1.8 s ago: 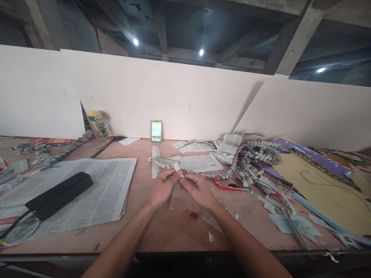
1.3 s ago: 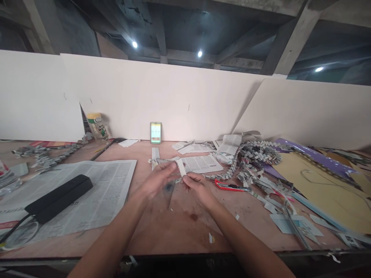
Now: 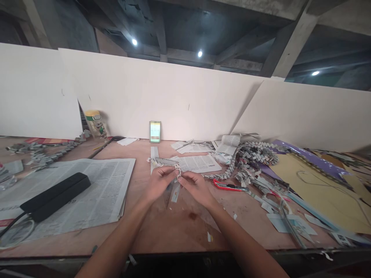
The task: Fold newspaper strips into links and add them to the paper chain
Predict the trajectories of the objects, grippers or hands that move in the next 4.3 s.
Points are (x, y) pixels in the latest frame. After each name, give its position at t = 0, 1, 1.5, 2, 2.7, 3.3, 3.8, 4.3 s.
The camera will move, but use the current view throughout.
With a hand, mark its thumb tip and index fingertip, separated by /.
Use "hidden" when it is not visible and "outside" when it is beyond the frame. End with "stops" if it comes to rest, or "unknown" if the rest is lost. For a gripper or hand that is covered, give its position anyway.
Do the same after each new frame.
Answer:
folded newspaper strip: (176, 187) (188, 173) (179, 168) (180, 171) (181, 176) (181, 175) (185, 172) (187, 171)
left hand: (179, 171)/(180, 178) (183, 186)/(188, 185) (178, 177)/(180, 179) (180, 176)/(182, 175) (182, 178)/(184, 179) (182, 178)/(182, 178) (183, 177)/(184, 177) (185, 173)/(184, 178)
right hand: (179, 179)/(178, 183) (188, 169)/(188, 172) (181, 178)/(180, 176) (181, 176)/(183, 177) (183, 174)/(183, 180) (186, 172)/(185, 173) (188, 169)/(190, 171) (191, 167)/(192, 168)

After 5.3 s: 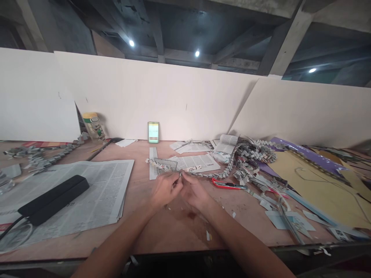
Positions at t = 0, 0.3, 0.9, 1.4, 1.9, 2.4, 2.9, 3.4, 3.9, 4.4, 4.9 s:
folded newspaper strip: (181, 175) (181, 172) (181, 178) (172, 179) (172, 174) (175, 174) (180, 174) stops
left hand: (180, 179)/(178, 188) (181, 174)/(182, 180) (177, 167)/(175, 175) (175, 169)/(170, 178) (175, 170)/(171, 177) (177, 170)/(177, 176) (182, 177)/(184, 170) (178, 174)/(181, 169) (177, 175)/(181, 170) (179, 178)/(183, 174) (179, 175)/(182, 174)
right hand: (183, 172)/(184, 173) (184, 171)/(184, 172) (178, 181)/(175, 177) (178, 186)/(168, 182) (176, 183)/(170, 184) (179, 175)/(182, 176) (183, 172)/(184, 174) (184, 173)/(183, 171) (184, 175)/(182, 174) stops

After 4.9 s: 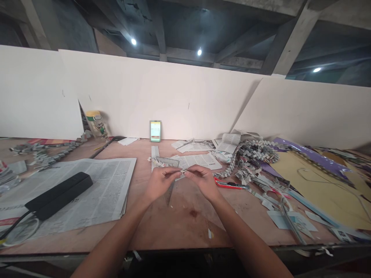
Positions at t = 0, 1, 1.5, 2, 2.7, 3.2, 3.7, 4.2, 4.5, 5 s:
folded newspaper strip: (183, 172) (182, 174) (181, 178) (181, 177) (188, 165) (182, 158) (180, 161) (182, 161) (179, 164) (179, 168)
woven newspaper chain: (217, 175) (217, 175) (217, 175) (217, 175) (215, 177) (183, 180) (185, 192) (184, 191) stops
left hand: (181, 173)/(184, 173) (181, 174)/(180, 182) (182, 177)/(178, 187) (182, 174)/(176, 184) (162, 150)/(159, 145) (168, 152)/(169, 157) (176, 161)/(175, 167) (171, 159)/(175, 163) (178, 163)/(175, 165) (178, 166)/(176, 167)
right hand: (186, 173)/(186, 174) (184, 174)/(183, 177) (184, 177)/(188, 186) (183, 174)/(186, 182) (187, 165)/(193, 175) (183, 157)/(181, 165) (181, 166)/(183, 163) (181, 165)/(181, 158) (179, 168)/(177, 161) (181, 167)/(178, 167)

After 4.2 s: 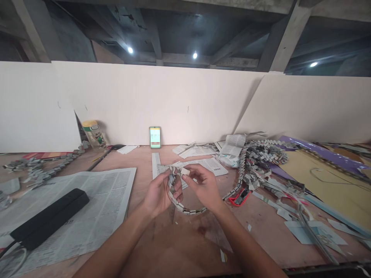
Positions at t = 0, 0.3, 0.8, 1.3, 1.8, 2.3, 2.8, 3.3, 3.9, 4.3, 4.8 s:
folded newspaper strip: (185, 171) (182, 176) (182, 181) (185, 171) (185, 173) (178, 182) (184, 182) (180, 185) (179, 185) (178, 186) (174, 184)
woven newspaper chain: (190, 212) (190, 209) (191, 208) (191, 207) (192, 214) (193, 221) (181, 190) (178, 191) (179, 195) (179, 195) (179, 201)
left hand: (173, 171)/(177, 175) (181, 175)/(178, 177) (181, 179)/(179, 180) (171, 169)/(177, 171) (171, 174)/(179, 177) (171, 178)/(175, 184) (179, 187)/(179, 187) (177, 187)/(178, 188) (175, 189)/(178, 185) (174, 188)/(177, 185) (167, 180)/(171, 182)
right hand: (185, 176)/(184, 169) (183, 180)/(180, 172) (184, 179)/(181, 179) (188, 173)/(185, 172) (185, 177)/(183, 179) (181, 185)/(180, 186) (186, 186)/(185, 183) (182, 186)/(182, 184) (182, 186)/(181, 186) (182, 187)/(180, 188) (180, 186)/(175, 185)

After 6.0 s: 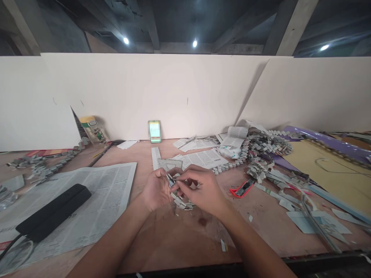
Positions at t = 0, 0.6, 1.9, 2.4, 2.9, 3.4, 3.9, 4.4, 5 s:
folded newspaper strip: (176, 180) (176, 180) (188, 169) (193, 166) (191, 168) (190, 168) (178, 183) (173, 185) (172, 187)
woven newspaper chain: (182, 203) (182, 200) (182, 190) (185, 192) (183, 189) (182, 189) (179, 198) (181, 200) (180, 202)
left hand: (171, 174)/(176, 176) (170, 182)/(177, 178) (173, 174)/(176, 172) (176, 187)/(181, 179) (171, 179)/(176, 178) (170, 179)/(173, 176) (167, 185)/(171, 186) (166, 186)/(169, 187) (169, 184)/(168, 186)
right hand: (182, 182)/(177, 186) (182, 180)/(179, 183) (184, 170)/(185, 174) (188, 167)/(189, 170) (189, 172)/(189, 171) (189, 174)/(189, 173) (181, 187)/(184, 191) (178, 188)/(174, 191) (181, 189)/(175, 197)

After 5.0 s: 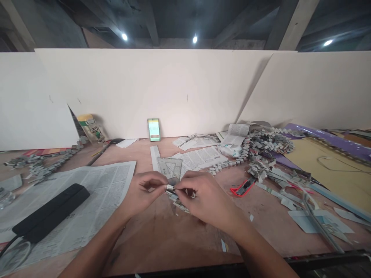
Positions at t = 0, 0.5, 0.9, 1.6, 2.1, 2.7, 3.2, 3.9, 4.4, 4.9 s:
folded newspaper strip: (172, 188) (173, 180) (172, 180) (173, 181) (172, 183) (172, 181) (171, 179) stops
left hand: (168, 184)/(167, 187) (168, 181)/(172, 179) (169, 180)/(172, 177) (168, 180)/(169, 179) (171, 186)/(172, 183) (171, 181)/(170, 180) (169, 180)/(167, 180) (167, 177)/(168, 181) (167, 176)/(171, 180) (168, 175)/(170, 178)
right hand: (180, 189)/(174, 198) (176, 182)/(176, 184) (174, 180)/(178, 181) (182, 187)/(172, 182) (176, 183)/(179, 192) (177, 184)/(182, 191) (174, 183)/(172, 185) (174, 186)/(165, 186) (173, 182)/(167, 182) (177, 180)/(173, 182)

